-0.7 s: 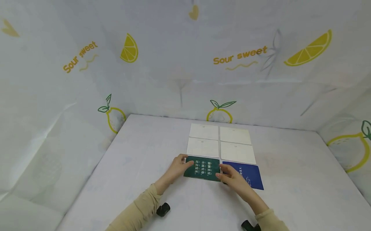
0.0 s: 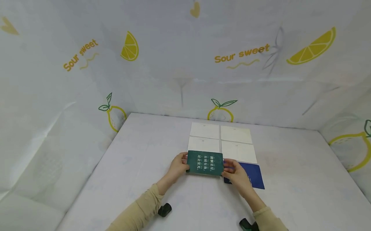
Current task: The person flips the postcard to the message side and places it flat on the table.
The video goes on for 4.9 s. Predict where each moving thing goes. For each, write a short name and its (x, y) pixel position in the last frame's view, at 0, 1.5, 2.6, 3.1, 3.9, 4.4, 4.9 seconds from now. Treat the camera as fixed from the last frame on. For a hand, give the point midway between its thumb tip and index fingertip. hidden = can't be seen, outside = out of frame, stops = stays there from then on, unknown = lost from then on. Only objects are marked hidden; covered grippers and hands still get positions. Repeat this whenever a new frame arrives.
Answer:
green postcard with white back: (205, 163) (202, 153) (202, 165) stops
left hand: (192, 162) (189, 149) (195, 164) (195, 166) (194, 165) (207, 166) (228, 175)
right hand: (228, 168) (228, 154) (221, 171) (219, 173) (219, 172) (228, 168) (251, 169)

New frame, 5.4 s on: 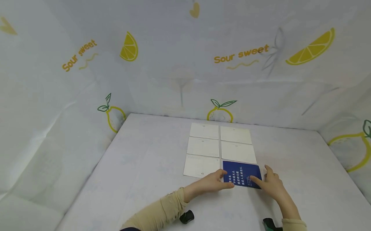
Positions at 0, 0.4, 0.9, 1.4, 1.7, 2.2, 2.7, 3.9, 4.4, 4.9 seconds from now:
blue postcard with white back: (242, 175) (242, 175) (242, 173) (240, 169) (239, 170) (238, 169) (240, 164) (241, 170) (242, 174) (242, 174)
left hand: (235, 181) (235, 179) (231, 173) (227, 171) (226, 169) (224, 164) (224, 159) (230, 168) (231, 174) (227, 176)

